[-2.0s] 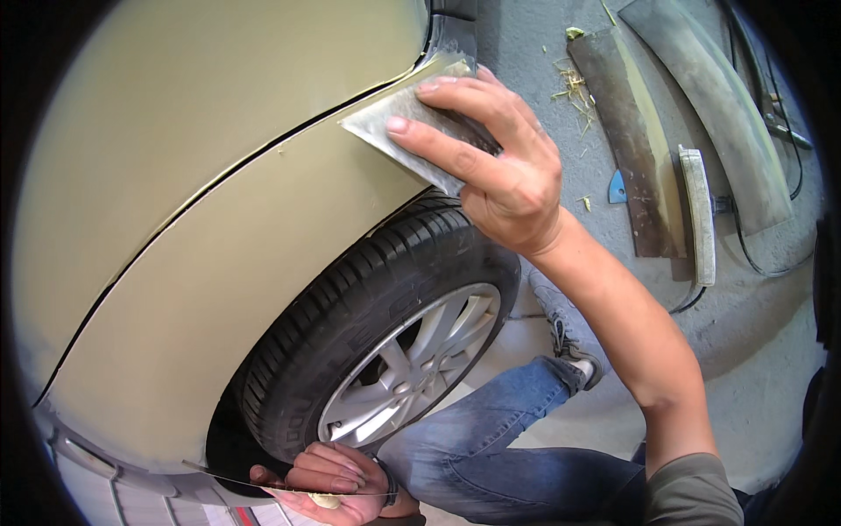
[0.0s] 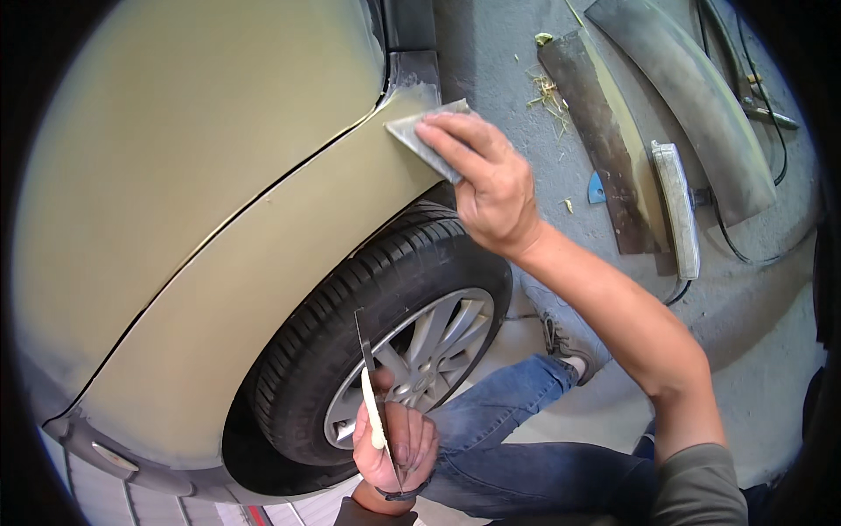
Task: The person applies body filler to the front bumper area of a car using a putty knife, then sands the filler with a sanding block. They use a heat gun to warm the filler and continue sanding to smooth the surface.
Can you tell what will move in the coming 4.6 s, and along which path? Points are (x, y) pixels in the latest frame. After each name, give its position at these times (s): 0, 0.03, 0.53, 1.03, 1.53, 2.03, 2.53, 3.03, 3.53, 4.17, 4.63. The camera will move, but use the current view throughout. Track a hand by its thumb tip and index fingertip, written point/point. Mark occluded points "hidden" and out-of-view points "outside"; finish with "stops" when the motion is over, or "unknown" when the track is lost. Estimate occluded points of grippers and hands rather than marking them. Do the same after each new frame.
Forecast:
small metal filler spreader: (430, 138) (428, 147) (432, 267) (444, 141) (423, 144) (394, 212) (534, 286) (523, 329) (439, 116) stops
metal palette plate with yellow filler: (374, 401) (376, 402) (395, 397) (387, 397) (381, 394) (383, 397) (388, 390) (338, 378) (359, 401) (371, 405) (377, 403)
left hand: (372, 410)/(383, 368) (372, 415)/(383, 369) (373, 404)/(396, 367) (367, 407)/(387, 368) (360, 401)/(384, 368) (363, 402)/(388, 366) (379, 443)/(357, 390) (341, 428)/(308, 392) (357, 440)/(323, 404) (363, 442)/(331, 406) (366, 444)/(335, 406)
right hand: (463, 158)/(425, 127) (461, 169)/(424, 138) (456, 320)/(422, 304) (487, 181)/(447, 152) (454, 160)/(411, 125) (438, 253)/(380, 231) (549, 341)/(514, 335) (538, 373)/(502, 371) (458, 150)/(407, 147) (447, 163)/(413, 126) (443, 161)/(413, 119)

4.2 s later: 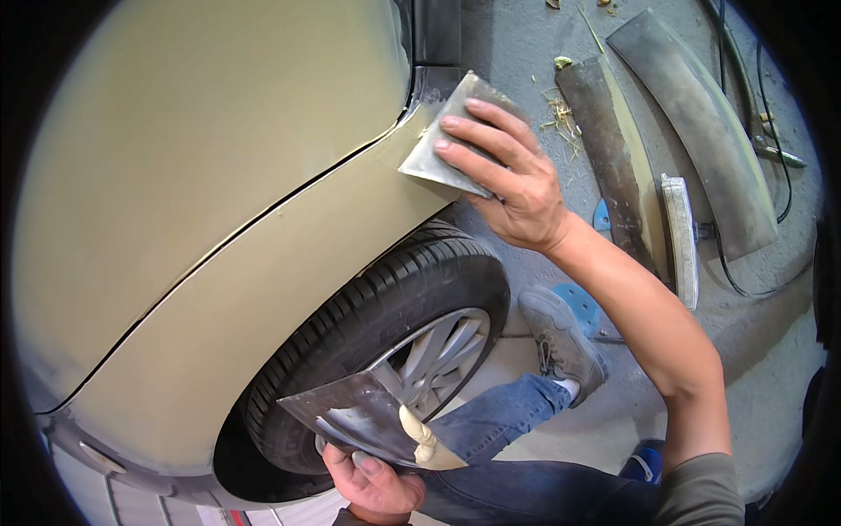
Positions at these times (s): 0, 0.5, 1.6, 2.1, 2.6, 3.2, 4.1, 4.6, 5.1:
small metal filler spreader: (460, 135) (459, 129) (488, 194) (497, 236) (422, 153) (455, 363) (423, 163) (478, 112) (480, 419)
metal palette plate with yellow filler: (368, 421) (374, 420) (390, 406) (396, 406) (394, 400) (390, 401) (400, 403) (400, 405) (424, 410)
left hand: (359, 459)/(326, 420) (362, 460)/(330, 420) (366, 433)/(355, 392) (374, 424)/(388, 379) (368, 421)/(386, 382) (364, 400)/(382, 369) (375, 423)/(393, 380) (375, 424)/(394, 380) (388, 422)/(408, 380)
right hand: (459, 182)/(431, 143) (456, 180)/(431, 135) (497, 255)/(464, 213) (506, 283)/(468, 252) (435, 208)/(393, 167) (484, 385)/(436, 385) (473, 174)/(437, 158) (507, 135)/(480, 116) (493, 393)/(475, 337)

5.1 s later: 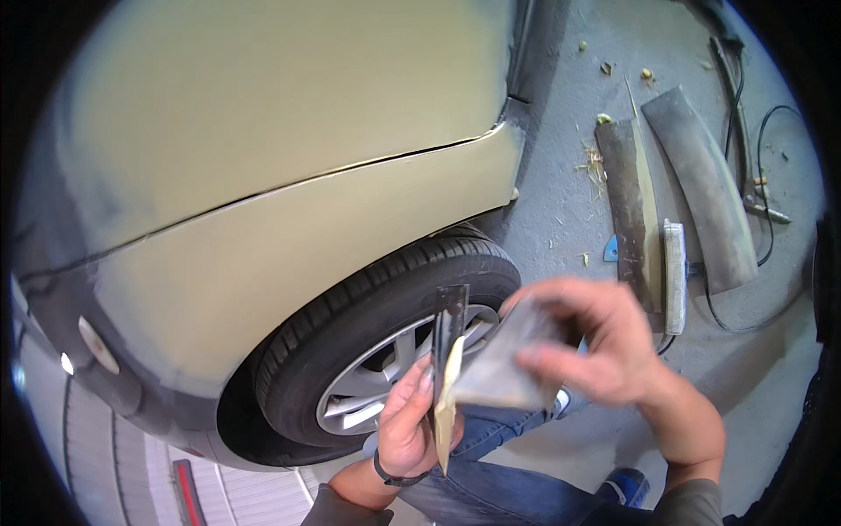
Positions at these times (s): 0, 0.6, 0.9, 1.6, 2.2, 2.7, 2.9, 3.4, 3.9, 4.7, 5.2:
small metal filler spreader: (513, 362) (561, 504) outside outside outside (410, 492) (422, 462) (413, 468) (422, 488) (430, 494) (414, 488)
metal palette plate with yellow filler: (448, 371) (474, 508) outside outside (394, 521) (422, 478) (435, 462) (415, 459) (419, 473) (425, 476) (417, 479)
left hand: (414, 377)/(439, 343) (432, 511)/(454, 479) (438, 525)/(455, 488) outside (384, 520)/(387, 500) (339, 500)/(316, 482) (284, 466)/(251, 458) (270, 470)/(237, 448) (265, 470)/(226, 450) (241, 461)/(203, 443) (261, 461)/(229, 447)
right hand: (527, 338)/(518, 293) (582, 505)/(590, 496) outside outside outside/(403, 491) (383, 459)/(406, 478) (404, 443)/(424, 442) (401, 453)/(418, 448) (405, 467)/(422, 463) (412, 469)/(428, 466) (399, 470)/(416, 469)

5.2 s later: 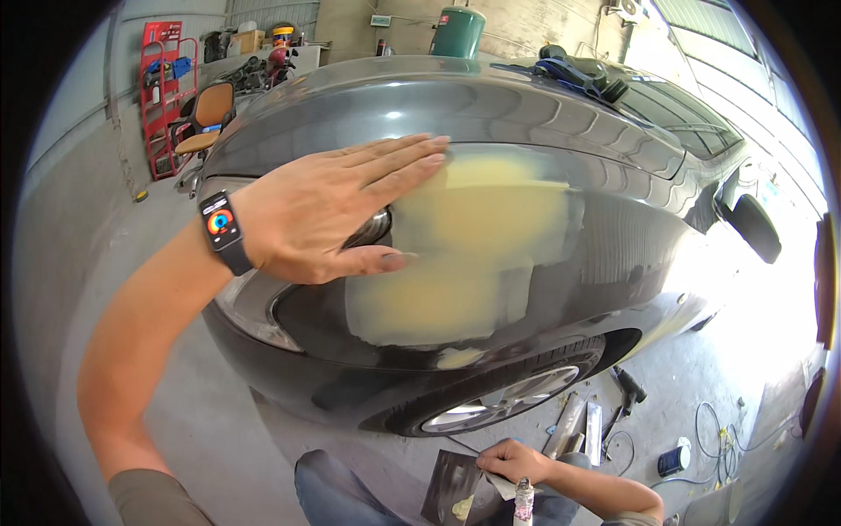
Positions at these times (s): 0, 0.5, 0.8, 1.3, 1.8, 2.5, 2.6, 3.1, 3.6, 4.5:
small metal filler spreader: (502, 483) (497, 472) (448, 488) (416, 487) (381, 483) (627, 337) (635, 256) (432, 149) (442, 147) (470, 199)
metal palette plate with yellow filler: (451, 488) (431, 487) (384, 503) outside (334, 511) hidden hidden hidden hidden hidden
left hand: (401, 260)/(436, 154) (362, 483)/(373, 470) (366, 513)/(376, 503) outside outside/(318, 520) outside outside outside/(405, 15) outside/(402, 11) outside/(397, 13)
right hand: (476, 463)/(479, 470) (455, 453)/(469, 465) (408, 454)/(416, 478) (378, 516)/(362, 509) (406, 500)/(382, 504) (627, 349)/(626, 304) (643, 287)/(618, 245) (498, 155)/(445, 145) (510, 158)/(453, 146) (529, 195)/(470, 180)

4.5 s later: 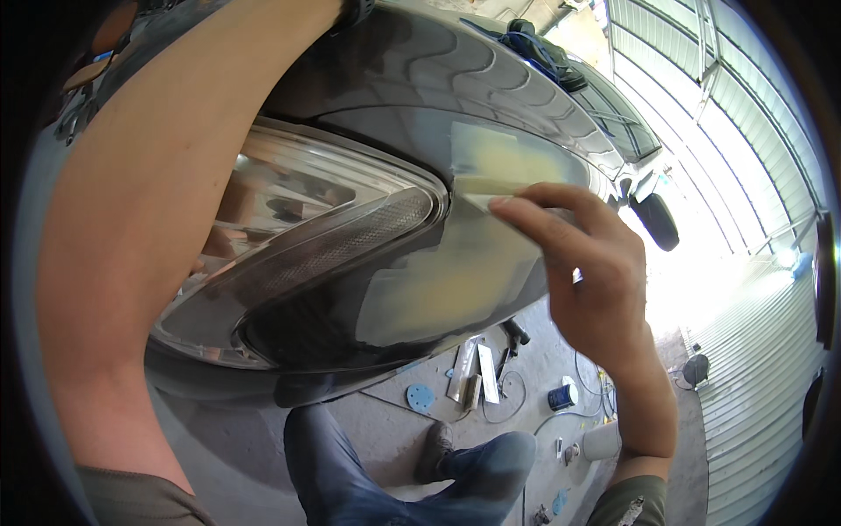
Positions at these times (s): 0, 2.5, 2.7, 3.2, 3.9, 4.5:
small metal filler spreader: (491, 206) (522, 232) (565, 168) (520, 187) (542, 155) (574, 166)
right hand: (553, 218)/(506, 191) (551, 245)/(512, 217) (587, 207)/(552, 172) (555, 207)/(512, 173) (569, 178)/(540, 152) (592, 189)/(565, 159)

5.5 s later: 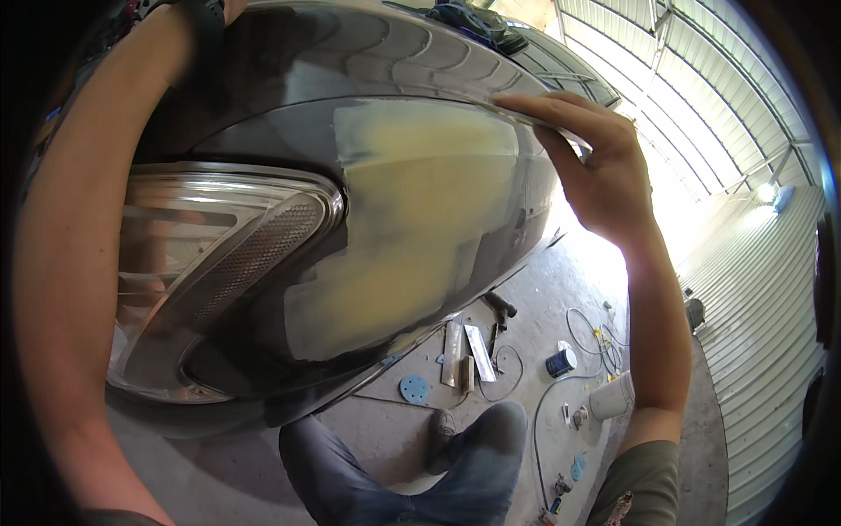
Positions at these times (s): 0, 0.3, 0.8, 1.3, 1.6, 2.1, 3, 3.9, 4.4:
small metal filler spreader: (528, 120) (478, 115) (517, 189) (487, 132) (481, 224) (618, 71) (539, 133) (406, 193) (405, 199)
metal palette plate with yellow filler: hidden hidden hidden hidden hidden outside (514, 5) hidden hidden
right hand: (539, 128)/(498, 103) (500, 128)/(460, 106) (535, 205)/(487, 173) (513, 146)/(469, 121) (511, 232)/(466, 207) (535, 27)/outside (576, 163)/(534, 119) (435, 247)/(397, 198) (447, 244)/(400, 198)

